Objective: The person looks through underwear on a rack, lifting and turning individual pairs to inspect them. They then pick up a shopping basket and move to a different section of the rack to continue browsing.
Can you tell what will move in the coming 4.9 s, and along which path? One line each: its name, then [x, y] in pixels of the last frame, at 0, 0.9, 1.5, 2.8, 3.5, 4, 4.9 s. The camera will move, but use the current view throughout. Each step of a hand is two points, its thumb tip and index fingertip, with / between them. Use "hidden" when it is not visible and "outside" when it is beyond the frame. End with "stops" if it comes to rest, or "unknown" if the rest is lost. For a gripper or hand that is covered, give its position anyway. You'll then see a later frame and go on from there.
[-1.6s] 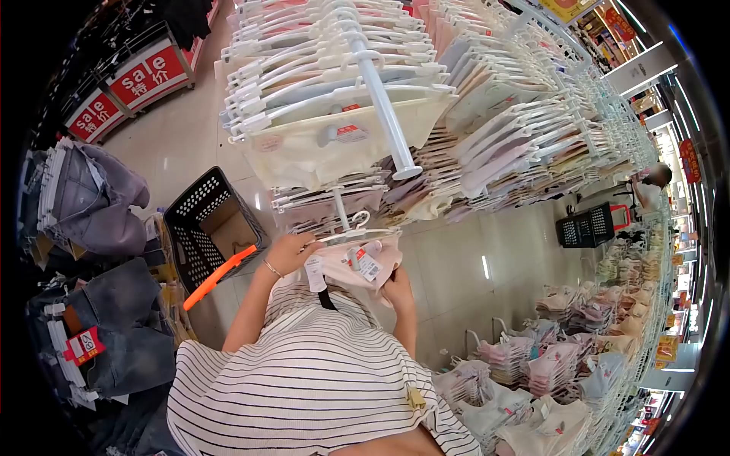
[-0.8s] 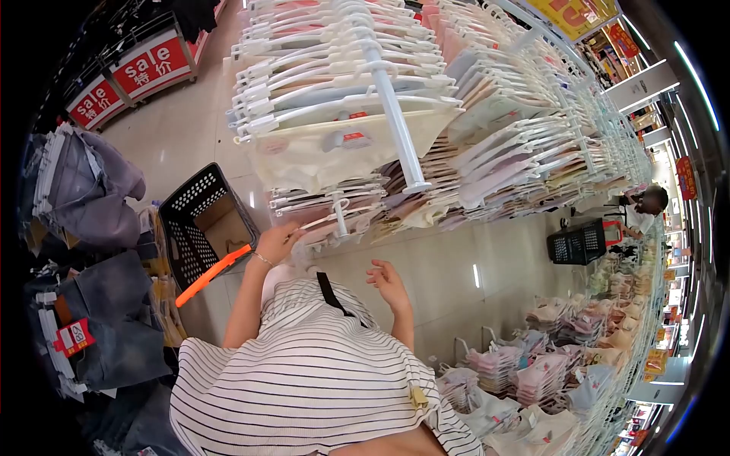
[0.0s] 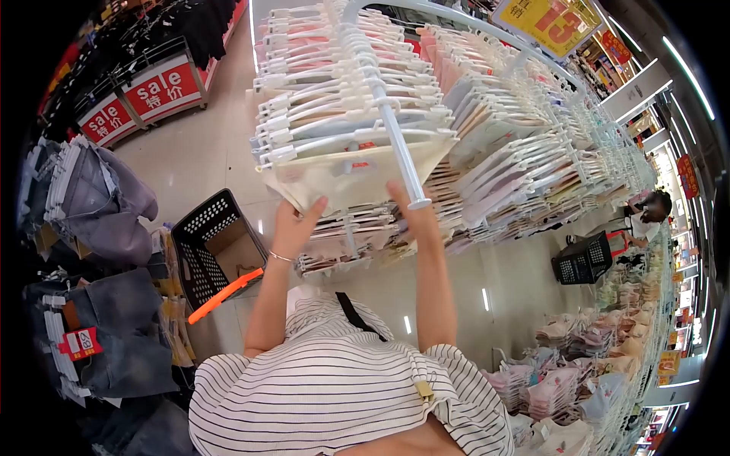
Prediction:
cream underwear on hanger: [354, 173] [364, 216] [362, 179] stops
left hand: [325, 200]/[316, 192] [306, 208]/[307, 204] [334, 266]/[330, 252] [326, 263]/[316, 244] [335, 249]/[331, 239] [336, 256]/[330, 241] [339, 290]/[335, 289]
right hand: [389, 182]/[391, 175] [421, 211]/[423, 202] [348, 249]/[350, 241] [350, 254]/[356, 230] [352, 254]/[358, 231] [352, 250]/[359, 231] [349, 251]/[353, 238]

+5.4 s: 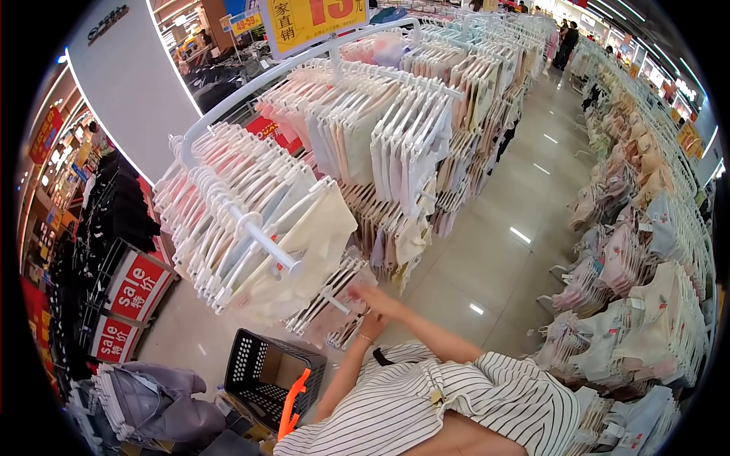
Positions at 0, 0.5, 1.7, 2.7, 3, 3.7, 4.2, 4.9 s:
pale lavender underwear on hanger: [431, 154] [429, 153] [443, 152] [448, 165] [448, 160] [427, 164] stops
beige underwear on hanger: [413, 242] [413, 242] [413, 242] [413, 242] [413, 242] [419, 214] [413, 224] [425, 230]
left hand: [388, 313]/[387, 315] [399, 308]/[396, 311] [432, 170]/[419, 169] [412, 165]/[392, 167] [436, 181]/[417, 180] [442, 224]/[425, 213] [434, 223]/[422, 212] [439, 223]/[434, 212]
right hand: [354, 290]/[350, 290] [440, 182]/[423, 180] [434, 202]/[426, 197] [490, 156]/[485, 155] [487, 170]/[483, 160] [490, 189]/[483, 187] [509, 184]/[501, 184] [507, 186]/[499, 187]

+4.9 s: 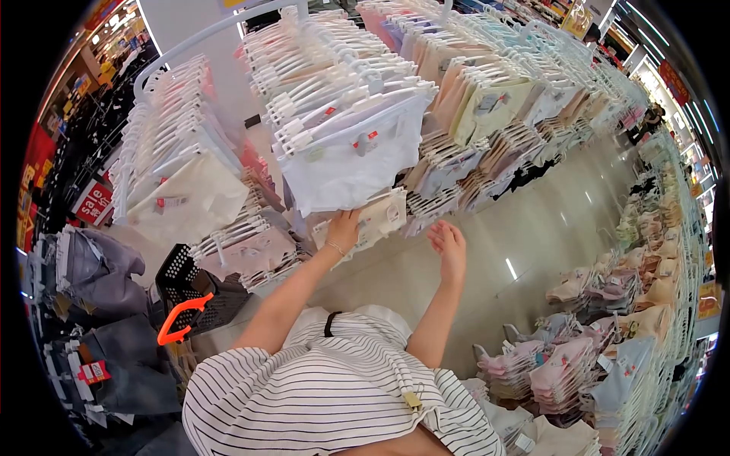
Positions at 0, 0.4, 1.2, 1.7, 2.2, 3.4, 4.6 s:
beige underwear on hanger: [367, 222] [368, 217] [397, 266] [411, 221] [389, 249] [369, 226] [358, 228]
left hand: [358, 225]/[357, 211] [348, 229]/[345, 222] [365, 251]/[365, 247] [345, 231]/[346, 228] [340, 229]/[336, 227] [348, 215]/[349, 211] [340, 221]/[341, 218]
right hand: [446, 225]/[439, 221] [441, 227]/[434, 224] [443, 222]/[445, 214] [423, 222]/[431, 215] [424, 230]/[423, 225] [428, 257]/[429, 250] [422, 264]/[426, 260]

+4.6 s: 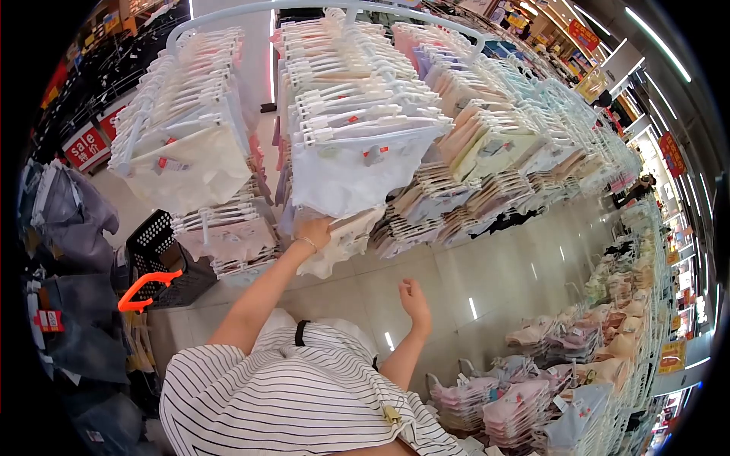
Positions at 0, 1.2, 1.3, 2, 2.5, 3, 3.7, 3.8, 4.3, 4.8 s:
pale lavender underwear on hanger: [359, 169] [359, 169] [359, 169] [359, 169] [359, 169] [359, 169] [359, 169] [359, 169] [370, 173] [351, 137]
left hand: [330, 227]/[331, 224] [275, 320]/[262, 312] [275, 310]/[262, 301] [235, 259]/[220, 247] [183, 257]/[166, 247] unknown
right hand: [401, 284]/[405, 281] [352, 298]/[355, 298] [350, 299]/[353, 299] [348, 301]/[352, 302] [339, 299]/[342, 298] [343, 304]/[348, 303] [347, 290]/[350, 283] [360, 265]/[364, 249] [394, 141]/[426, 86] [376, 109]/[383, 59]

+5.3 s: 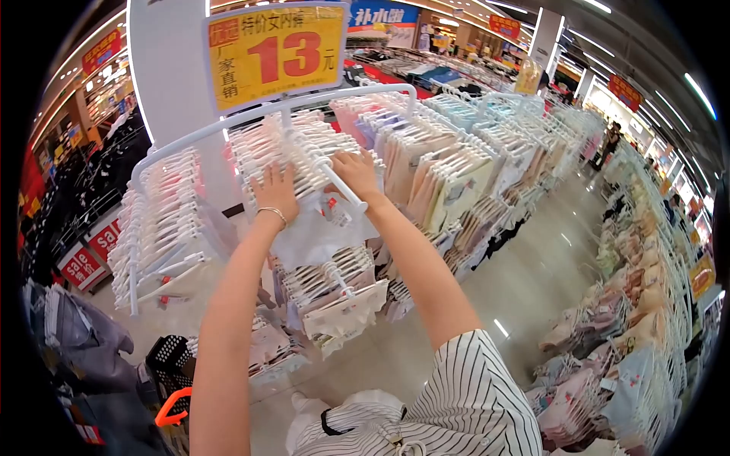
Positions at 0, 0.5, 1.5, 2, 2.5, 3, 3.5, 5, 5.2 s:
pale lavender underwear on hanger: [323, 228] [325, 227] [357, 218] [381, 206] [353, 209] [361, 224] [353, 232] [342, 220] [342, 220]
left hand: [288, 195]/[288, 165] [289, 203]/[290, 164] [289, 197]/[286, 167] [296, 217]/[270, 195] [312, 225]/[301, 226] [315, 236]/[298, 243] [316, 267]/[310, 274] [365, 265]/[362, 269] [406, 249]/[400, 251]
right hand: [334, 173]/[329, 160] [338, 175]/[331, 164] [344, 178]/[344, 169] [375, 176]/[385, 136] [360, 195]/[357, 180] [379, 218]/[376, 212] [402, 235]/[402, 238] [485, 334]/[484, 337] [483, 334]/[483, 336]

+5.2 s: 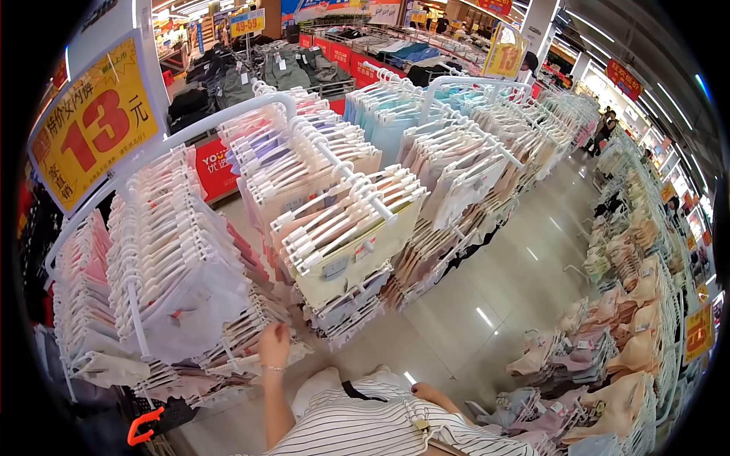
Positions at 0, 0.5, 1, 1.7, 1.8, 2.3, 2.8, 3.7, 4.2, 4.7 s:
pale yellow-green underwear on hanger: [359, 251] [363, 249] [366, 282] [373, 275] [373, 264] [362, 264] stops
light blue underwear on hanger: [351, 301] [351, 301] hidden hidden hidden [364, 296] [391, 305] [417, 324] [402, 325] [361, 325]
left hand: [286, 328]/[282, 327] [330, 270]/[324, 263] [331, 283]/[327, 275] [332, 292]/[322, 286] [326, 289]/[316, 288] [347, 318]/[344, 310] [366, 335]/[364, 328] [361, 323]/[360, 318] [348, 325]/[345, 319] [342, 321]/[342, 312]
right hand: [410, 397]/[412, 396] [403, 375]/[402, 372] [385, 300]/[372, 293] [402, 308]/[401, 303] [404, 318]/[406, 312] [411, 333]/[411, 327] [406, 330]/[401, 328] [458, 336]/[441, 317] [450, 334]/[443, 323] [438, 334]/[436, 328]

